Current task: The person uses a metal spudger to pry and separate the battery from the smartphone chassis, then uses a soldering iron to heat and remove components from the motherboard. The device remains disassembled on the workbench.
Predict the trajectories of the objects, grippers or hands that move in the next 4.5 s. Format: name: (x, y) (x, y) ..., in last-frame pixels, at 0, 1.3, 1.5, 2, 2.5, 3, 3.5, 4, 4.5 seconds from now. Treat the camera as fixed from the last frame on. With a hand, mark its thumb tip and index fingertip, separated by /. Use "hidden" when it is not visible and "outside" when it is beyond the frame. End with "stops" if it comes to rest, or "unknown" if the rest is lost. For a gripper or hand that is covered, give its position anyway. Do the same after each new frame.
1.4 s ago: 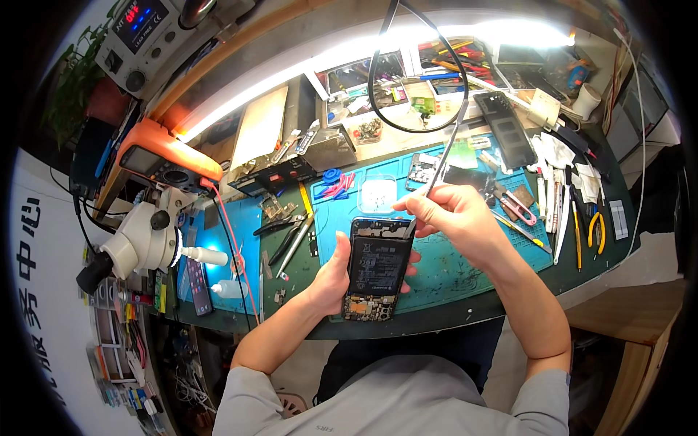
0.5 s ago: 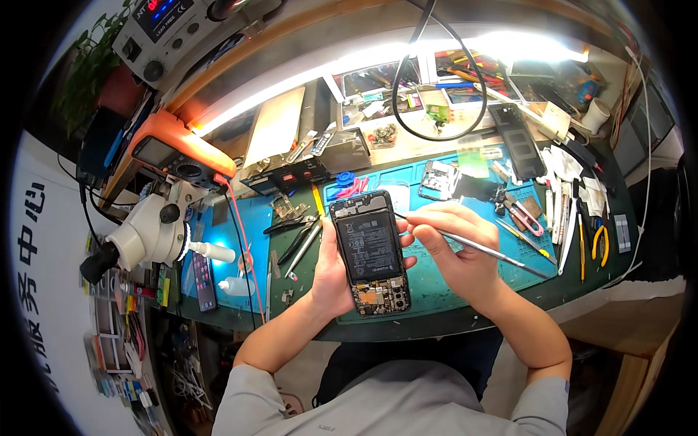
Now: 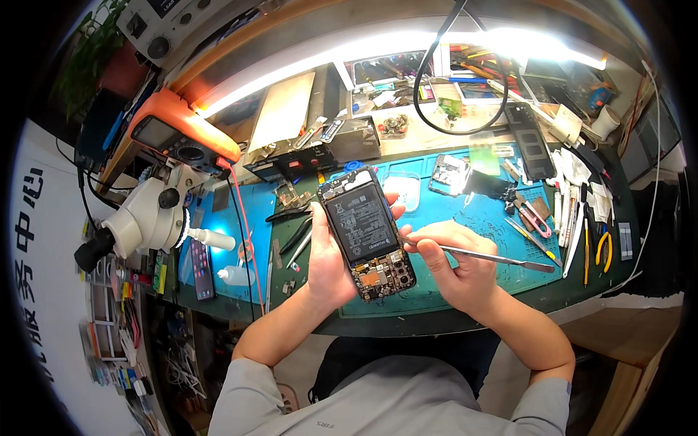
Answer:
metal spudger: (478, 255) (468, 253) (468, 256) (474, 241) (473, 252) (474, 245) stops
left hand: (308, 202)/(374, 183) (304, 206)/(374, 185) (302, 205)/(374, 184) (295, 206)/(371, 184) (295, 207)/(369, 183) (294, 206)/(370, 184) (294, 206)/(368, 184) (293, 206)/(361, 183) (293, 206)/(359, 183)
right hand: (416, 247)/(416, 239) (408, 245)/(409, 240) (408, 244)/(409, 239) (411, 242)/(408, 236) (409, 244)/(408, 237) (411, 242)/(406, 235) (410, 244)/(406, 237) stops

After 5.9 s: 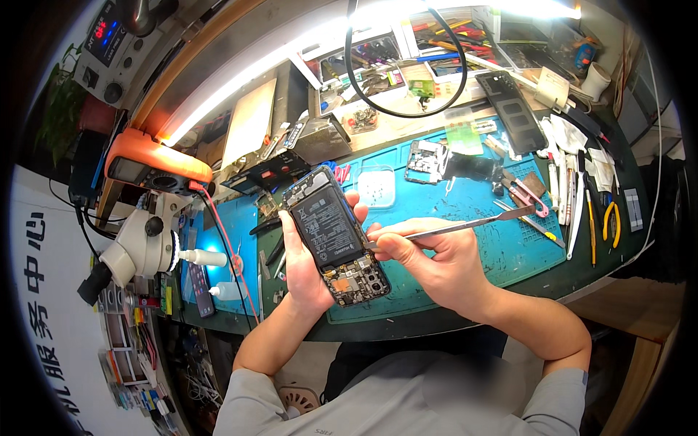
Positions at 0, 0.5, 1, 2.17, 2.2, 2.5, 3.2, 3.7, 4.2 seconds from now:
metal spudger: (452, 228) (450, 226) (449, 218) (441, 218) (442, 218) (441, 217) (437, 215) (437, 214) (442, 218)
left hand: (276, 213)/(333, 184) (277, 212)/(333, 183) (280, 212)/(337, 182) (280, 212)/(350, 183) stops
right hand: (382, 241)/(374, 235) (384, 239)/(374, 235) (386, 233)/(375, 230) (401, 226)/(385, 227) (401, 226)/(386, 227) (401, 226)/(385, 229) (400, 222)/(382, 227) (401, 220)/(383, 227) (392, 232)/(383, 230)

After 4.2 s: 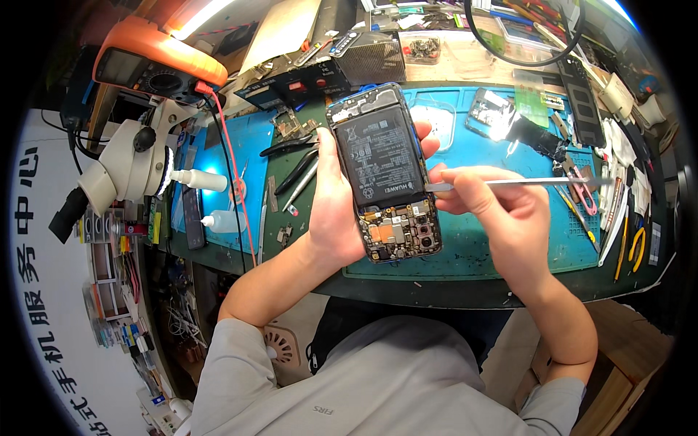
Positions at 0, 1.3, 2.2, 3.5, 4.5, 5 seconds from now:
metal spudger: (517, 182) (532, 225) (525, 210) (522, 205) (516, 176) (512, 172)
left hand: (311, 128)/(410, 110) (303, 135)/(411, 117) (302, 134)/(414, 117) (303, 134)/(400, 112) (308, 132)/(406, 121) (312, 131)/(409, 125)
right hand: (457, 181)/(441, 176) (457, 190)/(453, 183) (450, 183)/(448, 175) (448, 183)/(441, 173) (463, 167)/(433, 167) (465, 166)/(433, 168)

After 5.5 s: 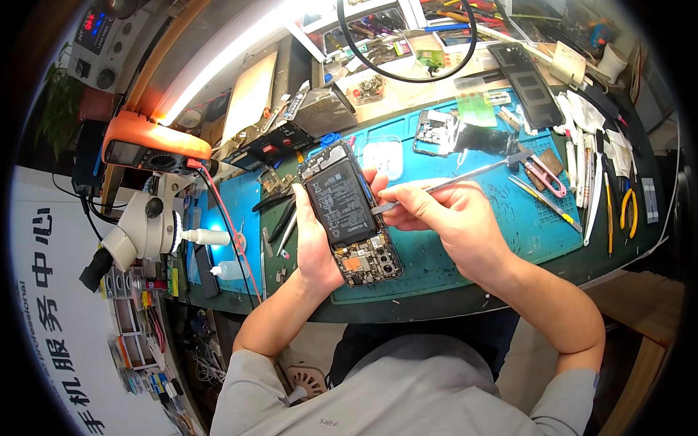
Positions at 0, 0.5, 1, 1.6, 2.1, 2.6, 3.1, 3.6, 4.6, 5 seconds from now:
metal spudger: (453, 181) (451, 181) (450, 181) (448, 180) (447, 180) (472, 200) (472, 213) (456, 222) (457, 215) (461, 191)

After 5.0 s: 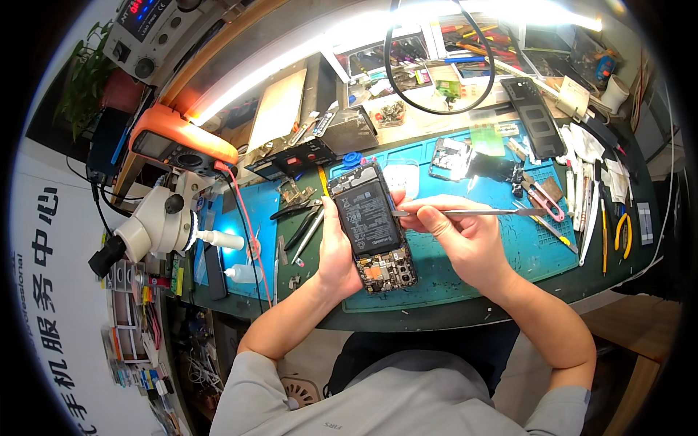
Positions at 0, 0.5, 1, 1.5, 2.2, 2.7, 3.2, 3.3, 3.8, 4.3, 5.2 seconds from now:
metal spudger: (471, 213) (467, 207) (464, 204) (463, 203) (461, 202) (460, 203) (460, 202) (460, 202) (471, 229) (473, 208) (455, 274)
right hand: (418, 214)/(406, 207) (426, 206)/(405, 207) (429, 203)/(405, 207) (430, 200)/(406, 206) (432, 200)/(407, 206) (432, 200)/(407, 206) (429, 201)/(404, 205) (428, 200)/(403, 205) (415, 219)/(409, 210) (421, 204)/(407, 197) (402, 252)/(396, 238)

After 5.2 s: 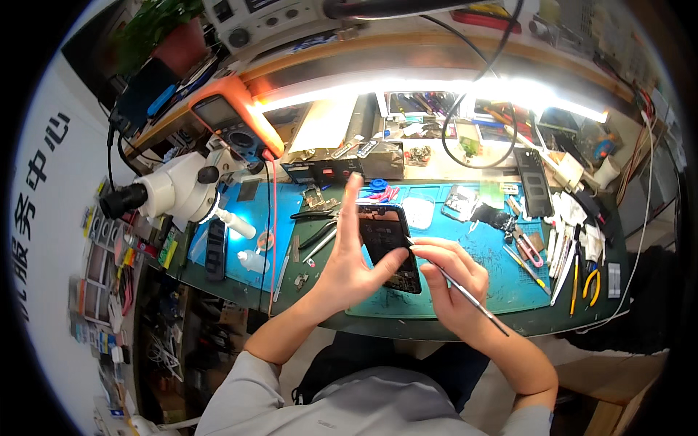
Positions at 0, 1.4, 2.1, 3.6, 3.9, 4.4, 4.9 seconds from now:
opened smartphone with exposed battery: (388, 247) (387, 254) (384, 257) (378, 259) stops
metal spudger: (458, 287) hidden (456, 296) (447, 310) (446, 309) (447, 309) (434, 319)
left hand: (401, 250)/(362, 181) (397, 264)/(366, 200) (394, 268)/(364, 203) (393, 265)/(358, 206) stops

